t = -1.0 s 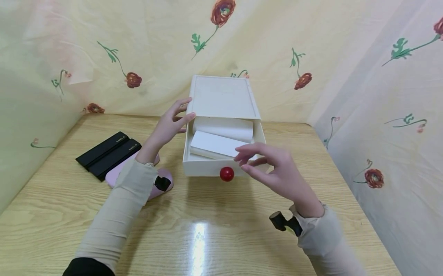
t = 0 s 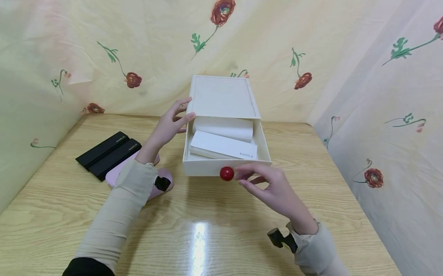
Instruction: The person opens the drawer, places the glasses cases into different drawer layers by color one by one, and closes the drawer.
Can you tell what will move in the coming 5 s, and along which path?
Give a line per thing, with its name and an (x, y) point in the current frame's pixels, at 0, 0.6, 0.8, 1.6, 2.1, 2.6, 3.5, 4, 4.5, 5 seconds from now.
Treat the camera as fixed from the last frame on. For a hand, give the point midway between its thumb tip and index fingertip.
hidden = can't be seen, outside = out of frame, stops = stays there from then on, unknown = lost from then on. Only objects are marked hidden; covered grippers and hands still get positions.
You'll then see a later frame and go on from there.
white drawer with red knob: (227, 163) (227, 163) (227, 163) (227, 162) (226, 159) (225, 154) (224, 142) (223, 137) (223, 133) (223, 130)
right hand: (245, 177) (240, 183) (237, 182) (232, 177) (232, 172) (230, 167) (229, 152) (229, 146) (228, 142) (228, 137)

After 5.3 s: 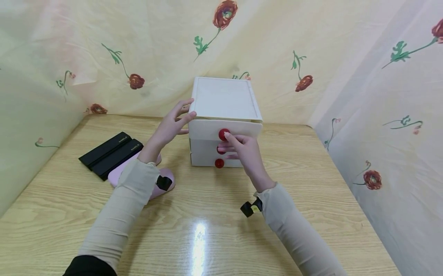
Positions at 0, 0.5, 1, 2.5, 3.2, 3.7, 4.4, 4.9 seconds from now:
right hand: (229, 136) (229, 135) (229, 133) (231, 134) (244, 140) (258, 137) (268, 129) (264, 122)

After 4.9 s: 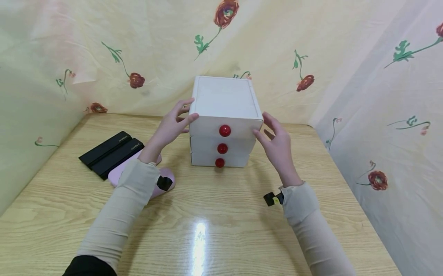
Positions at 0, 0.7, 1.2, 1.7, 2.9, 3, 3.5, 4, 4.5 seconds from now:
left hand: (204, 106) (203, 105) (199, 108) (198, 117) (200, 144) (202, 146) (215, 151) (222, 153) (228, 154)
right hand: (266, 121) (261, 118) (259, 115) stops

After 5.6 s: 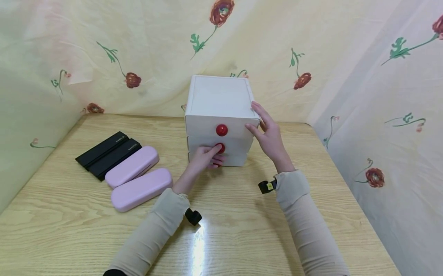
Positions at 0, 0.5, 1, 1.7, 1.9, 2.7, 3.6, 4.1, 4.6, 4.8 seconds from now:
white drawer with red knob: (220, 145) (220, 145) (220, 148) (219, 149) (219, 149) (219, 152) (219, 155) stops
left hand: (230, 151) (230, 150) (230, 153) (229, 154) (228, 154) (229, 160) (229, 165) (229, 168) stops

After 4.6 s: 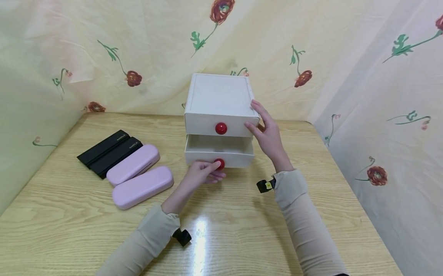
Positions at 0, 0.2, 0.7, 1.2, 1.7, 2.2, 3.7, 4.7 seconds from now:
white drawer with red knob: (219, 156) (219, 156) (220, 158) (219, 160) (219, 162) (219, 164) (219, 169) (220, 171)
left hand: (229, 167) (229, 168) (229, 171) (229, 173) (229, 175) (228, 178) (229, 185) (229, 188)

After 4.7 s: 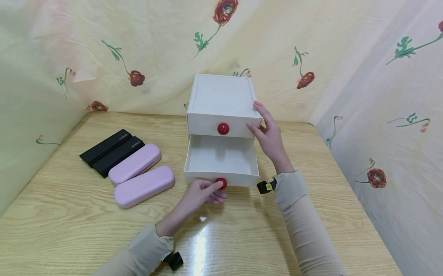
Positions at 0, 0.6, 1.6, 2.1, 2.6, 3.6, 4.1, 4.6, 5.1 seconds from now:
left hand: (231, 188) (228, 188) (200, 183) (185, 180) (178, 179) (165, 181) (162, 184) (160, 186) (159, 187)

